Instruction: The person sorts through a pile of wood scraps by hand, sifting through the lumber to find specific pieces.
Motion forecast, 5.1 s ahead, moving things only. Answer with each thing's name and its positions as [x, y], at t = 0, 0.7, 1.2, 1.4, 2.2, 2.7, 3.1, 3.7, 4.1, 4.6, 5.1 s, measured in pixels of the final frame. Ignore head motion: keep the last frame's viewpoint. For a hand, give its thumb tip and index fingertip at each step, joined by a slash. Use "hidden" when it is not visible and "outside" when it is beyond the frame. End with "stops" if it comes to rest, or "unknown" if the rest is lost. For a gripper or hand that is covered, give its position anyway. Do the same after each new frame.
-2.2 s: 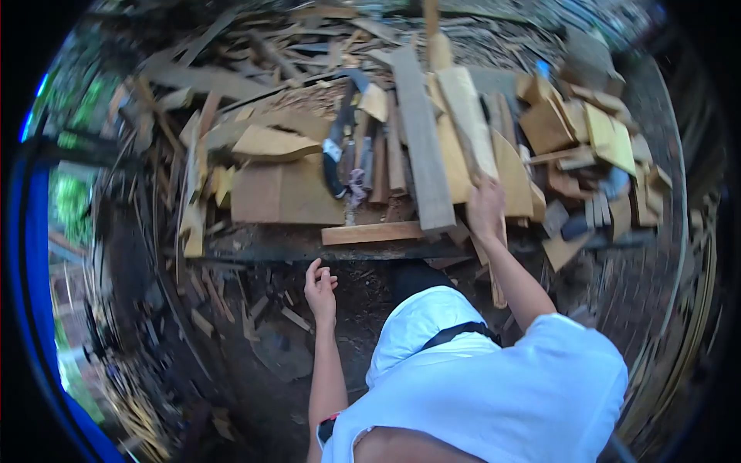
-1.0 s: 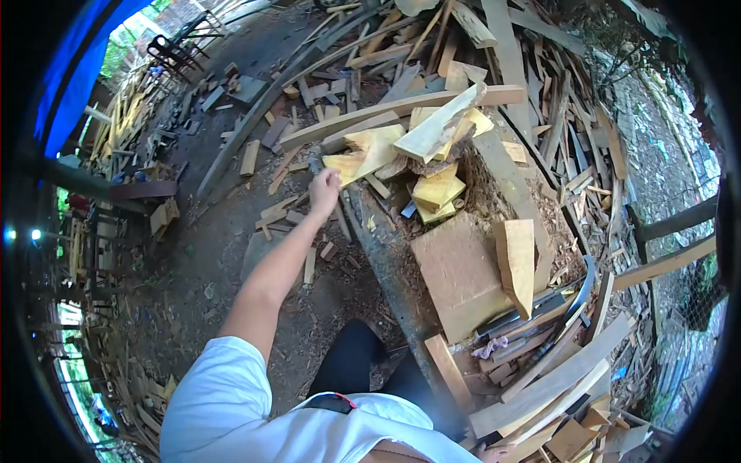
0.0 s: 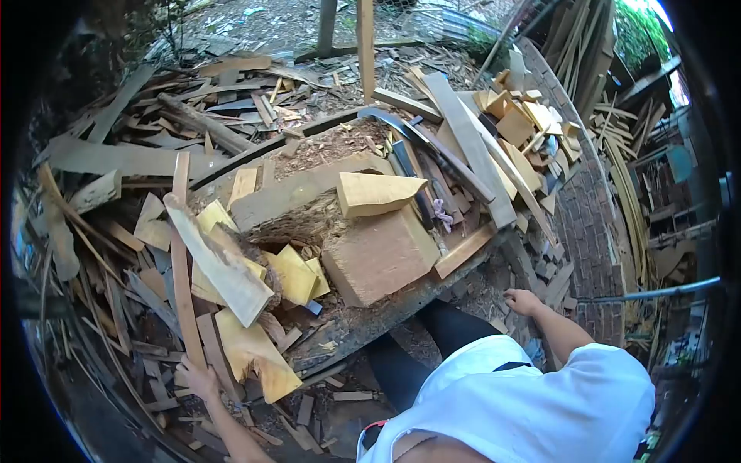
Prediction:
tapered pale plank with dark edge: [504, 162] [504, 162] [504, 162] [504, 162] [501, 158] [479, 180] [473, 214] [478, 208] [478, 207] [491, 176] [507, 162]
wide flat yellow board: [500, 174] [500, 174] [500, 174] [500, 174] [500, 174] [500, 174] [498, 145] [514, 134] [494, 137] stops
long straight wooden batten: [442, 92] [442, 92] [442, 92] [442, 92] [442, 92] [442, 92] [442, 92] [442, 92] [458, 130] [485, 129] [520, 121]
left hand: [207, 367]/[184, 356] [190, 337]/[186, 340] [224, 340]/[206, 323] [275, 341]/[249, 323] [460, 201]/[458, 183] [495, 164]/[479, 168] [488, 182]/[470, 186] [496, 180]/[480, 183] [499, 181]/[484, 184] [517, 169]/[504, 176] [530, 155]/[515, 155]
right hand: [506, 300]/[504, 293] [509, 325]/[506, 319] [513, 272]/[511, 269] [530, 217]/[530, 210] [532, 220]/[535, 199] [528, 213]/[525, 192] [520, 165]/[511, 168] [540, 151]/[534, 150] [512, 177]/[514, 156] [537, 157]/[527, 151] [569, 178]/[557, 169]

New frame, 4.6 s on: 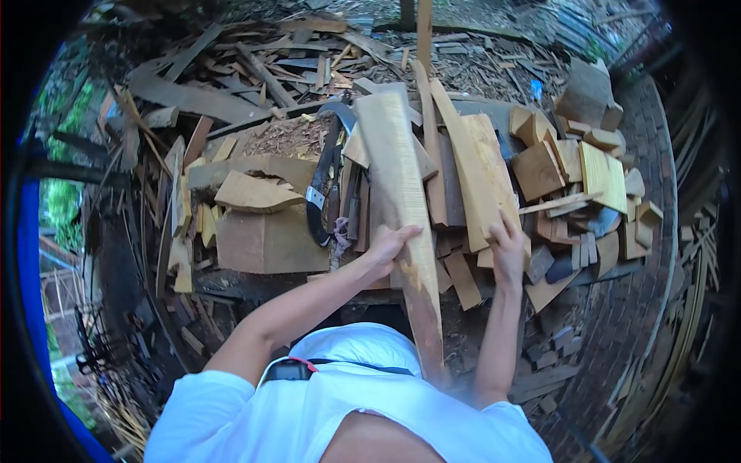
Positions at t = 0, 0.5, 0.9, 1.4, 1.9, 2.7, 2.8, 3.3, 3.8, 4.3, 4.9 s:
tapered pale plank with dark edge: [409, 220] [451, 211] [442, 222] stops
long straight wooden batten: [465, 156] [478, 161] [304, 206] [287, 335] [254, 308] [250, 312] [245, 320] [219, 323] stops
short reddish wooden block: [359, 281] [359, 281] [359, 281] [359, 281] [359, 281] [325, 286] [316, 296] [312, 299] [221, 282] [316, 301] [228, 286]
left hand: [422, 228]/[416, 228] [462, 218]/[461, 208] [282, 236]/[302, 215] [305, 312]/[311, 306] [290, 294]/[293, 297] [311, 307]/[307, 305] [307, 310]/[306, 308] [315, 300]/[301, 307] [220, 281]/[216, 285] [318, 306]/[302, 312] [221, 284]/[220, 285]
right hand: [494, 225]/[495, 210] [506, 288]/[508, 261] [424, 314]/[414, 279] [377, 363]/[359, 335] [338, 327]/[324, 302] [343, 297]/[328, 275] [336, 307]/[320, 285] [328, 308]/[310, 290] [236, 292]/[216, 277] [337, 310]/[314, 299] [236, 291]/[216, 283]

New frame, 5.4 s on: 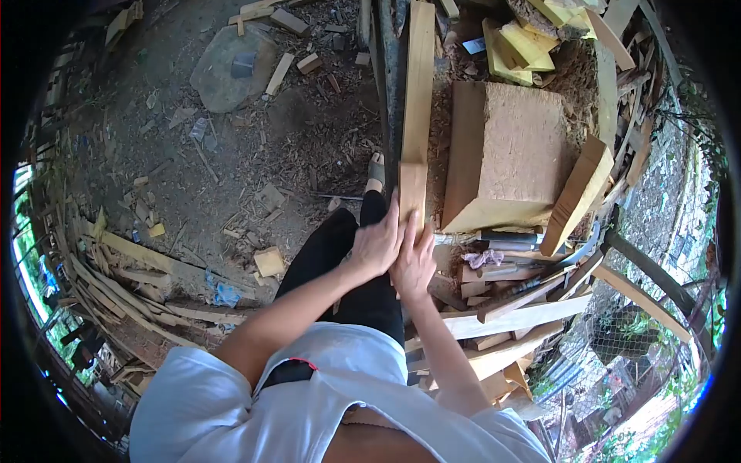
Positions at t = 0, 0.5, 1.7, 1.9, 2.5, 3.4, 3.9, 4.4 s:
short reddish wooden block: [412, 214] [425, 71] [413, 186] [408, 228] [426, 49] [428, 54] [409, 232] [426, 66]
left hand: [406, 227]/[391, 190] [423, 49]/[411, 30] [405, 195]/[390, 158] [402, 240]/[386, 203] [418, 43]/[408, 17] [423, 42]/[415, 19] [400, 245]/[387, 210] [416, 63]/[407, 42]
right hand: [399, 242]/[416, 212] [418, 74]/[436, 40] [403, 212]/[417, 179] [400, 252]/[412, 225] [412, 69]/[434, 34] [412, 67]/[433, 34] [395, 256]/[410, 229] [411, 93]/[428, 53]

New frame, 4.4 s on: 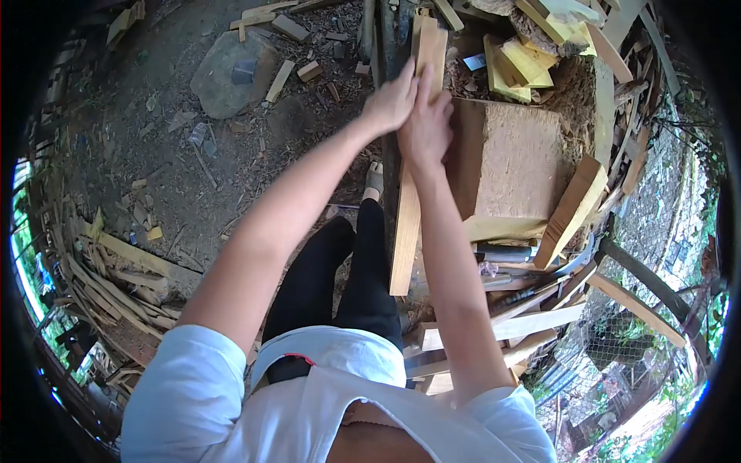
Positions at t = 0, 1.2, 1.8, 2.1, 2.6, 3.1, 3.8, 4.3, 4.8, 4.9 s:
long straight wooden batten: [409, 174] [409, 174] [409, 174] [409, 174] [409, 174] [420, 196] [433, 178] [446, 178] stops
short reddish wooden block: [427, 83] [425, 66] [418, 199] [426, 63] [417, 212] [438, 279] [447, 275] [417, 245] [424, 122] [425, 72]
left hand: [418, 80]/[409, 57] [423, 51]/[411, 31] [410, 211]/[397, 176] [422, 48]/[415, 33] [407, 208]/[394, 175] [423, 217]/[401, 178] [424, 195]/[407, 153] [407, 201]/[379, 164] [427, 112]/[405, 77] [428, 59]/[407, 28]
right hand: [412, 110]/[430, 71] [420, 80]/[433, 44] [408, 226]/[419, 193] [414, 77]/[435, 40] [408, 237]/[421, 206] [423, 304]/[440, 282] [425, 299]/[451, 282] [402, 272]/[418, 245] [407, 154]/[425, 126] [410, 98]/[426, 74]

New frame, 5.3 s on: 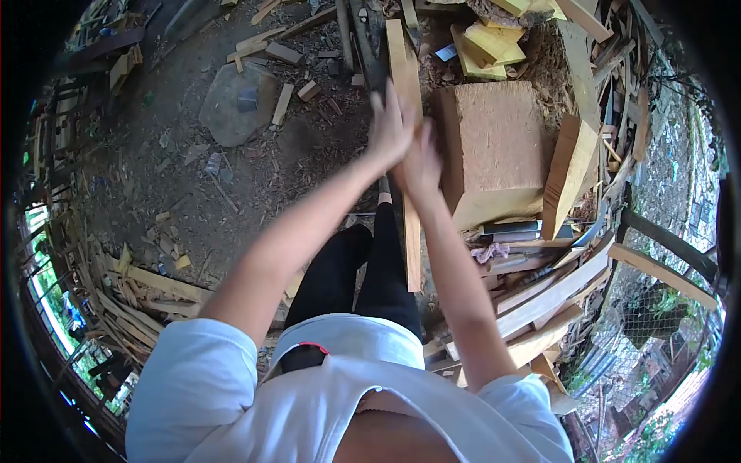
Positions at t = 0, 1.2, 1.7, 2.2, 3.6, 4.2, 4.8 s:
short reddish wooden block: [409, 116] [414, 199] [395, 67] [415, 191] [403, 122] [412, 157] [400, 72]
left hand: [412, 106]/[383, 80] [418, 201]/[390, 171] [400, 61]/[373, 41] [419, 197]/[393, 166] [409, 118]/[380, 91] [419, 159]/[391, 127] [406, 58]/[379, 36]
right hand: [396, 149]/[412, 121] [409, 231]/[416, 202] [387, 94]/[390, 68] [405, 226]/[416, 195] [396, 152]/[401, 122] [407, 194]/[416, 162] [393, 99]/[398, 78]

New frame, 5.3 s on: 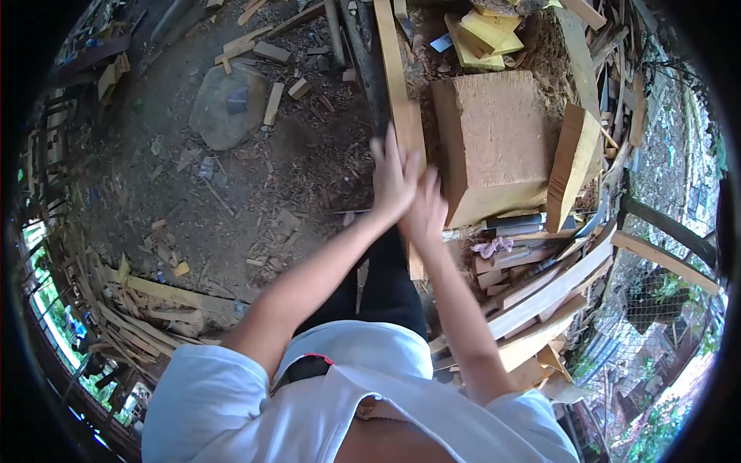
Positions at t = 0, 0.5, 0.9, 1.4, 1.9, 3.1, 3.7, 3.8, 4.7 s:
long straight wooden batten: [403, 133] [403, 133] [403, 133] [403, 133] [420, 190] [393, 138] stops
short reddish wooden block: [411, 156] [406, 123] [393, 45] [435, 247] [453, 245] [406, 163] [406, 156] [411, 210] [408, 186]
left hand: [415, 154]/[390, 126] [410, 122]/[380, 93] [395, 39]/[368, 21] [416, 187]/[384, 167] [431, 229]/[419, 203] [411, 151]/[384, 125] [412, 162]/[386, 130] [414, 219]/[391, 186] [413, 196]/[386, 165]
right hand: [407, 192]/[415, 160] [397, 163]/[404, 132] [386, 74]/[388, 50] [427, 277]/[432, 247] [439, 275]/[458, 248] [400, 179]/[409, 153] [401, 193]/[410, 166] [401, 241]/[412, 216] [404, 220]/[410, 194]

